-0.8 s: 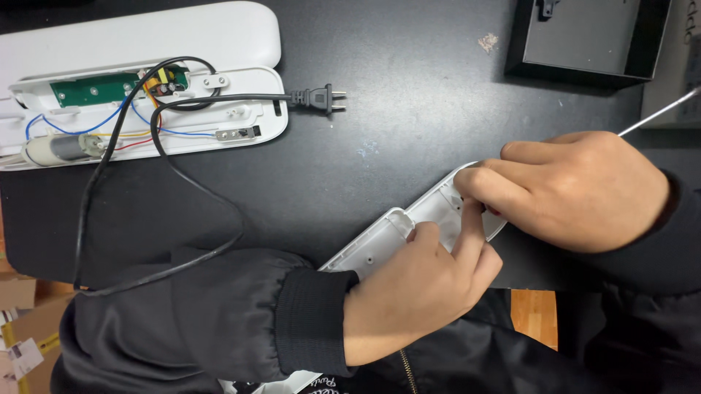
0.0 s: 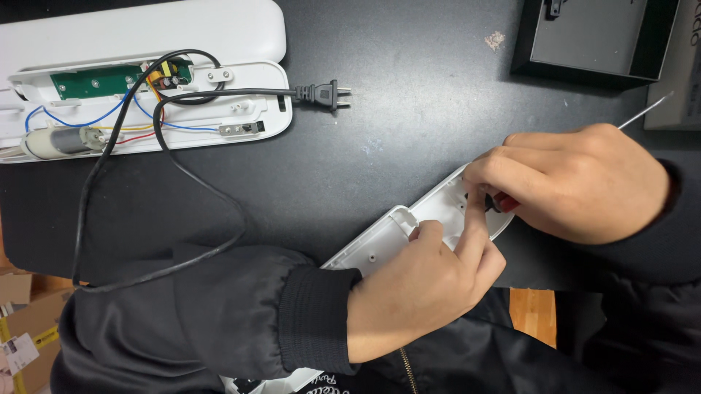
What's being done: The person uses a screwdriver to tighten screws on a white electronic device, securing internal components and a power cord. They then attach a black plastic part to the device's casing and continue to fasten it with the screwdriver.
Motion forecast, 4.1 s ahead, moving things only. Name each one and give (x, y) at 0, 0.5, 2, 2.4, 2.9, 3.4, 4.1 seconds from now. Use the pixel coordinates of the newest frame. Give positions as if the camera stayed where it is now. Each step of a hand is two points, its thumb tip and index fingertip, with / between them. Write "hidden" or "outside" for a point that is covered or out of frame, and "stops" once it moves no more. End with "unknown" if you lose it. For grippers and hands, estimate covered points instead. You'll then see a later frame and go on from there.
red-handled screwdriver: (621, 127) (648, 116) (586, 159) (586, 156) (584, 157) (585, 159) (582, 169)
left hand: (464, 250)/(456, 248) (465, 251)/(461, 247) (460, 243)/(450, 258) (457, 241)/(442, 262) stops
right hand: (521, 160)/(485, 185) (512, 168)/(483, 186) (576, 180)/(674, 118) (589, 178)/(678, 111) (577, 183)/(674, 113) (579, 190)/(679, 116) (577, 196)/(643, 130)

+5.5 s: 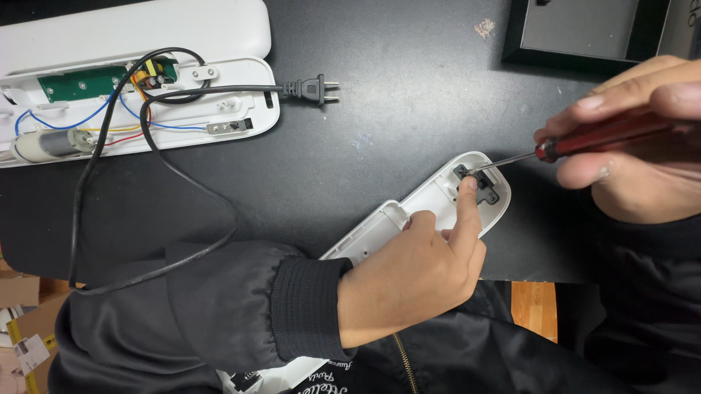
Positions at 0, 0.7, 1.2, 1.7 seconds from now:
red-handled screwdriver: (570, 144) (540, 207) (539, 197) (531, 134)
right hand: (561, 176)/(629, 106) (578, 251)/(533, 187) (537, 218)/(527, 171) (543, 151)/(598, 74)

